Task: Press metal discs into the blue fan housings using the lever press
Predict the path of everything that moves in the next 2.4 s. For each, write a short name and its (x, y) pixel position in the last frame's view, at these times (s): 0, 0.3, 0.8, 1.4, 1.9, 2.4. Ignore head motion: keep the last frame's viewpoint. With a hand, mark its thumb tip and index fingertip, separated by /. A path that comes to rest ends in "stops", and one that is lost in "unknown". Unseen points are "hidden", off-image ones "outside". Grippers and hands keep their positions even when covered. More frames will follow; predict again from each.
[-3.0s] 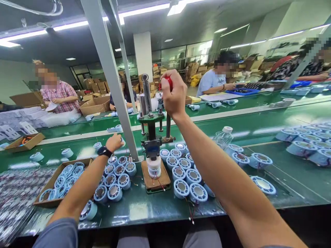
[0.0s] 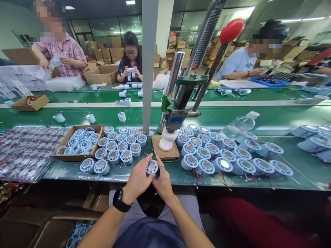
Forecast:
press lever with red knob: (218, 59) (218, 59) (218, 59) (212, 67) (242, 120) (210, 67)
blue fan housing: (152, 169) (152, 170) (152, 161) (166, 142) (167, 139) (167, 139)
blue slotted ring cover: (152, 166) (151, 168) (152, 159) hidden hidden hidden
blue fan housing: (122, 116) (122, 116) (122, 116) (122, 116) (122, 116) (146, 101)
left hand: (150, 173)/(153, 154) (149, 174)/(152, 155) (154, 164)/(154, 151) (172, 147)/(171, 134) (132, 107)/(131, 104) (138, 111)/(134, 107)
right hand: (152, 173)/(155, 156) (152, 174)/(157, 154) (183, 126)/(184, 103) (241, 7)/(223, 24) (246, 126)/(242, 121) (222, 22)/(215, 32)

